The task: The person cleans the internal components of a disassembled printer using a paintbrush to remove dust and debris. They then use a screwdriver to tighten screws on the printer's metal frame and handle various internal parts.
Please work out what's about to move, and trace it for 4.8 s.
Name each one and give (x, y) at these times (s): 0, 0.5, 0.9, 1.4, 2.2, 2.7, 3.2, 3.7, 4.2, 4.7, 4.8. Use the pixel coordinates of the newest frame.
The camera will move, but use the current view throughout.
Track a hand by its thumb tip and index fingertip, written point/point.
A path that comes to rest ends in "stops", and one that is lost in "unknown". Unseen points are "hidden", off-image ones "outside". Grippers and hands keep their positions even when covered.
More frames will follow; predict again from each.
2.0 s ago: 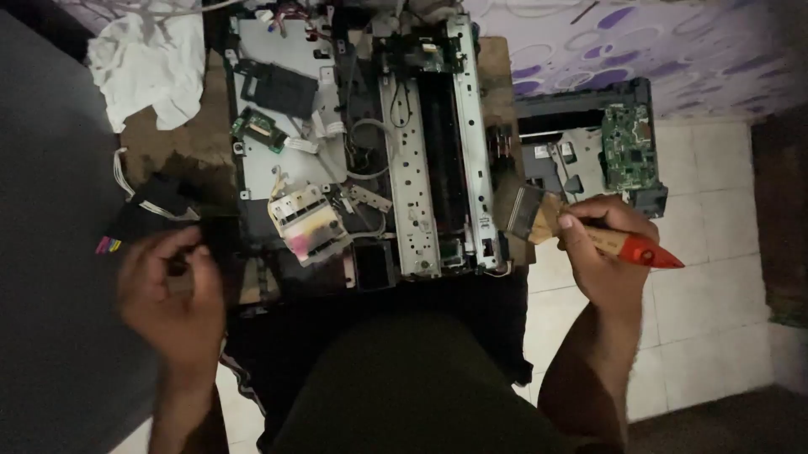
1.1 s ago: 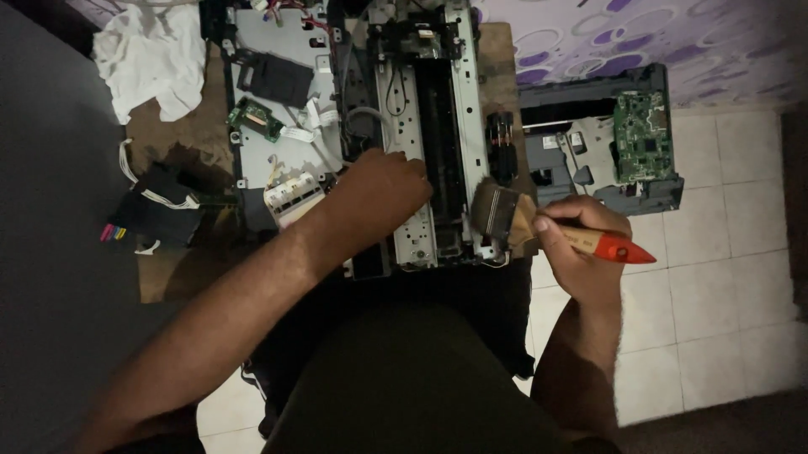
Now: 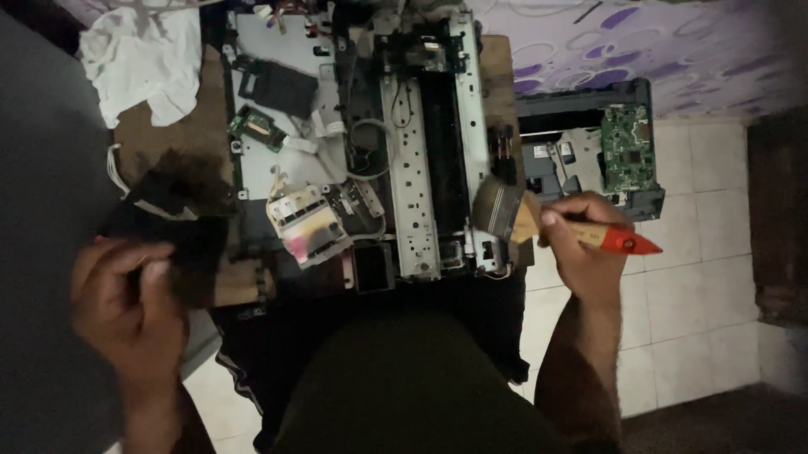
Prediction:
wooden paintbrush with red tip: (555, 226) (484, 172) (462, 107) (444, 117) (578, 112) (433, 74) (438, 49) (470, 119) (451, 120) (478, 152) (463, 150)
black printer carriage: (420, 53) (420, 53) (420, 53) (420, 53) (420, 53) (425, 84) (418, 49) stops
left hand: (151, 252)/(164, 251) (195, 285)/(202, 281) (203, 274)/(212, 263) (208, 271)/(215, 264) stops
right hand: (542, 214)/(547, 216) (465, 167)/(471, 181) (444, 93)/(451, 109) (422, 109)/(424, 127) (555, 77)/(541, 89) (439, 109)/(414, 55) (429, 79)/(412, 14) (469, 80)/(455, 108) (445, 90)/(439, 107) (476, 124)/(479, 147) (454, 120)/(458, 147)

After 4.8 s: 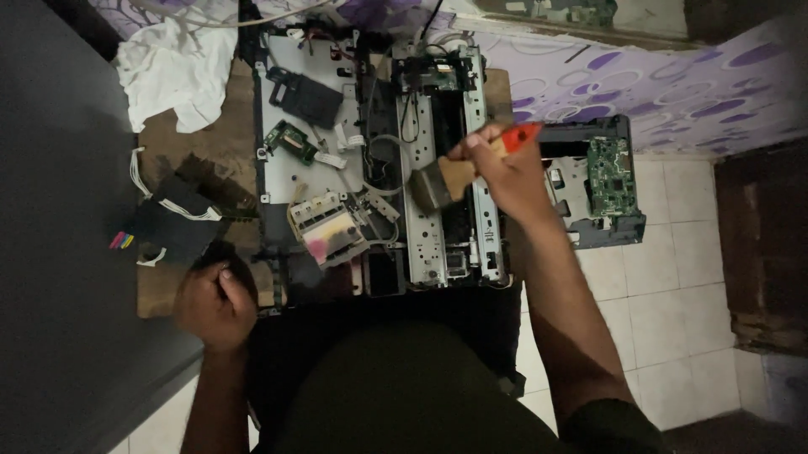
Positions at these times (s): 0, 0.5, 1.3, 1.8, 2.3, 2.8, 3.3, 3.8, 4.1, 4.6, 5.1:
wooden paintbrush with red tip: (471, 164) (458, 164) (472, 148) (476, 158) (456, 133) (459, 149) (463, 228) (474, 190) (481, 237) (489, 204) (484, 251)
right hand: (464, 136)/(466, 161) (449, 134)/(460, 162) (470, 119)/(474, 133) (472, 127)/(467, 145) (456, 101)/(451, 120) (460, 121)/(462, 139) (455, 202)/(460, 222) (464, 181)/(474, 184) (466, 223)/(478, 234) (468, 194)/(479, 207) (469, 239)/(482, 263)

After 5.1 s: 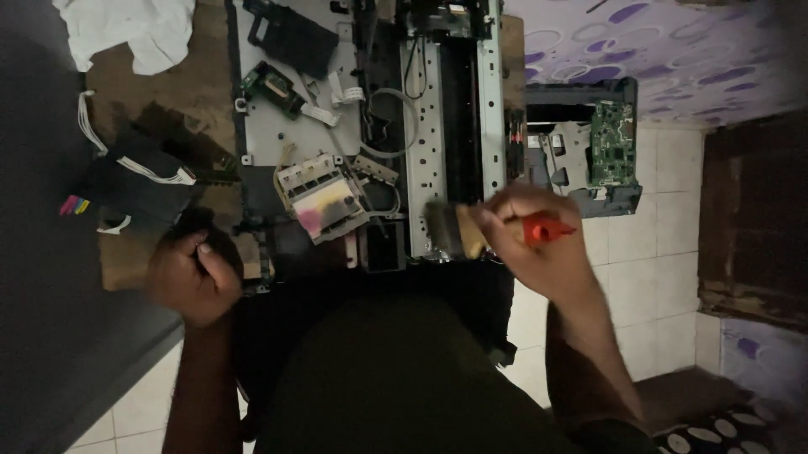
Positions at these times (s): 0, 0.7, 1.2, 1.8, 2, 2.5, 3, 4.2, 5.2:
wooden paintbrush with red tip: (495, 230) (494, 227) (613, 187) (570, 206) (595, 182) (582, 213) (581, 236) (549, 259) (537, 250)
left hand: (196, 249)/(204, 239) (199, 244)/(208, 233) (200, 247)/(205, 237) (196, 249)/(205, 237) (197, 250)/(202, 239) (195, 249)/(203, 237) (196, 247)/(202, 236) (196, 248)/(180, 226) (194, 246)/(179, 229)
right hand: (480, 216)/(492, 242) (482, 220)/(488, 226) (605, 174)/(622, 176) (552, 196)/(560, 212) (590, 165)/(602, 171) (568, 199)/(574, 199) (560, 222)/(562, 228) (495, 279)/(534, 220) (485, 265)/(541, 198)

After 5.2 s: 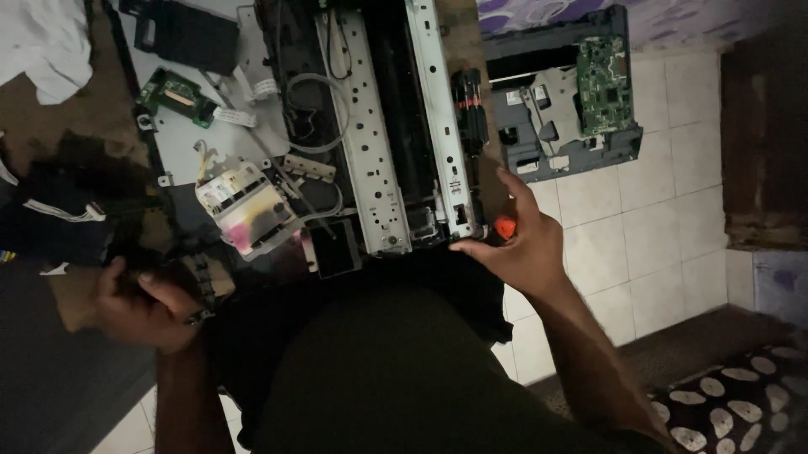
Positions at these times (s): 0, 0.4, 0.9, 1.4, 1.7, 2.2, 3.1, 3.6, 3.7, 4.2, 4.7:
wooden paintbrush with red tip: (506, 228) (502, 230) (505, 232) (502, 231) (496, 231) (495, 229) (486, 231) (430, 149) (426, 138) (408, 129) (410, 125)
left hand: (138, 277)/(121, 262) (140, 276)/(120, 258) (140, 276)/(121, 259) (136, 278)/(119, 260) (137, 277)/(123, 259) (138, 275)/(123, 259) (137, 265)/(123, 239) (147, 247)/(125, 224) (153, 248)/(135, 226) (147, 248)/(140, 226) (146, 252)/(137, 227)
right hand: (454, 251)/(503, 171) (454, 252)/(493, 178) (456, 252)/(495, 179) (453, 251)/(490, 181) (448, 248)/(482, 185) (449, 250)/(478, 185) (419, 302)/(419, 248) (391, 187)/(382, 188) (383, 173)/(373, 173) (362, 182)/(346, 150) (289, 180)/(277, 187)

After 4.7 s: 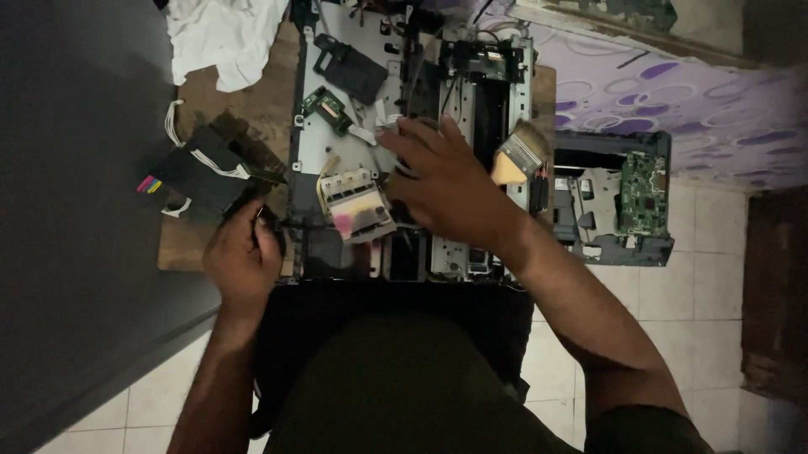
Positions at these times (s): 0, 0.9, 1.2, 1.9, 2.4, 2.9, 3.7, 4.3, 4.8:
small white wired connector: hidden hidden hidden hidden hidden (495, 273) (553, 283) (538, 268) (523, 261)
left hand: (257, 220)/(259, 199) (258, 220)/(261, 200) (260, 221)/(260, 199) (321, 150)/(321, 131) (309, 155)/(307, 137) (500, 294)/(496, 250) (500, 294)/(527, 226) (501, 284)/(513, 222) (503, 283)/(509, 228)
right hand: (400, 191)/(393, 193) (413, 199)/(413, 195) (439, 205)/(431, 203) (521, 264)/(526, 267) (531, 263)/(532, 261) (499, 277)/(509, 277) (559, 285)/(565, 281) (544, 271)/(546, 268) (527, 264)/(529, 259)

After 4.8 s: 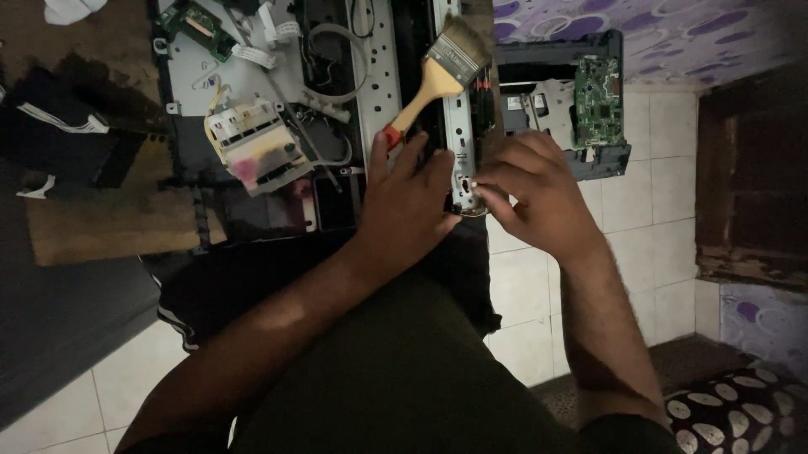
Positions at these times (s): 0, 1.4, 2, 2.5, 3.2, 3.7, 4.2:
left hand: (455, 215)/(451, 151) (455, 213)/(450, 155) (454, 212)/(451, 155) (450, 216)/(451, 153) (487, 202)/(501, 218) (484, 201)/(498, 223) (483, 207)/(503, 216)
right hand: (473, 187)/(475, 182) (471, 187)/(480, 181) (473, 195)/(494, 143) (496, 179)/(528, 130) (563, 336)/(455, 337) (565, 329)/(461, 334) (557, 328)/(466, 337)

